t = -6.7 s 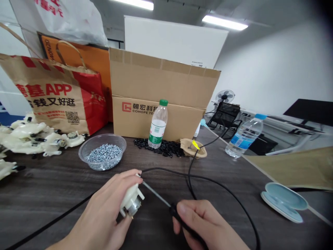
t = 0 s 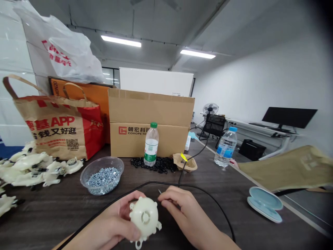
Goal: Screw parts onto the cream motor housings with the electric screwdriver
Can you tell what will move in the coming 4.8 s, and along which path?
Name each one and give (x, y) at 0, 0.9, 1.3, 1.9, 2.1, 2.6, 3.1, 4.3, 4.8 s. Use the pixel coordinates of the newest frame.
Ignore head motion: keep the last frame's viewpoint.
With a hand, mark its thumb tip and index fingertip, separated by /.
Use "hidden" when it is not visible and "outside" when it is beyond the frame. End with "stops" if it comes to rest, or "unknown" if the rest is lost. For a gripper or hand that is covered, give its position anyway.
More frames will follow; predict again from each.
cream motor housing: (144, 217) (137, 225) (134, 220) (131, 228) (127, 221) (132, 230) (134, 233) (136, 233) (134, 246)
small black plastic clip: hidden hidden hidden (145, 234) (145, 234) (149, 224) (154, 214) hidden (148, 223)
left hand: (141, 240)/(148, 202) (135, 227)/(147, 205) (139, 226)/(138, 210) (141, 220)/(138, 208) (133, 199)/(136, 199) (138, 217)/(140, 215) (141, 220)/(151, 215) (140, 201)/(149, 213) (149, 213)/(139, 223)
right hand: (163, 199)/(157, 205) (149, 172)/(152, 168) (147, 179)/(149, 179) (158, 226)/(152, 229) (153, 237)/(140, 229) (154, 225)/(142, 223) (156, 213)/(145, 215) (160, 218)/(154, 222) (158, 230)/(152, 235)

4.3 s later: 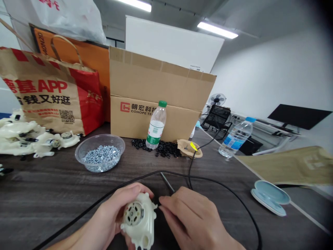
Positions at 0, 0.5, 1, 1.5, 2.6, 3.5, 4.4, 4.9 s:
cream motor housing: (139, 220) (137, 235) (134, 242) (135, 235) (134, 236) (139, 232) (134, 236) (134, 242)
small black plastic clip: hidden (152, 210) (152, 214) (148, 204) (147, 207) (149, 205) (149, 222) (149, 227)
small silver screw: hidden hidden hidden hidden (151, 214) (149, 216) (148, 235) (147, 239)
left hand: (147, 187)/(153, 199) (157, 201)/(142, 210) (156, 219)/(162, 216) (148, 208)/(152, 204) (144, 198)/(150, 207) (146, 207)/(152, 204) (131, 241)/(138, 225) (131, 233)/(136, 236)
right hand: (167, 206)/(159, 209) (165, 219)/(157, 222) (161, 223)/(151, 227) (163, 197)/(160, 202) (154, 215)/(149, 223) (150, 217)/(151, 207) (146, 242)/(143, 227) (144, 245)/(139, 237)

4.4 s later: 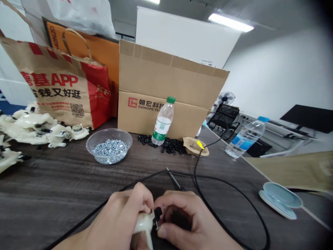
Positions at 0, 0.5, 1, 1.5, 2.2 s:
cream motor housing: (144, 225) (145, 230) (145, 233) (147, 232) (141, 231)
left hand: (141, 229)/(147, 215) (141, 222)/(146, 225) (137, 220)/(146, 226) (145, 226)/(153, 236) (145, 212)/(166, 215)
right hand: (155, 231)/(152, 218) (153, 234)/(149, 226) (151, 231)/(150, 230) (153, 228)/(149, 214) (149, 219)/(160, 223)

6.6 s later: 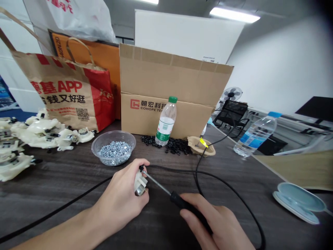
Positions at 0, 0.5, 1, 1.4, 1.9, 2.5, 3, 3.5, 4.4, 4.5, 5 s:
right hand: (189, 207)/(179, 199) (188, 201)/(178, 200) (182, 195)/(183, 210) (184, 198)/(179, 208) (181, 202)/(176, 204) (182, 205)/(179, 197) (182, 203)/(179, 208) (186, 204)/(179, 204) (189, 204)/(180, 199) (189, 201)/(179, 203) (191, 202)/(183, 217)

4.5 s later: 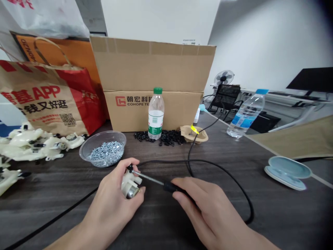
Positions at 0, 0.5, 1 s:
black-handled screwdriver: (169, 187) (167, 191) (167, 194)
right hand: (179, 189)/(170, 192) (180, 189)/(174, 205) (180, 192)/(173, 203)

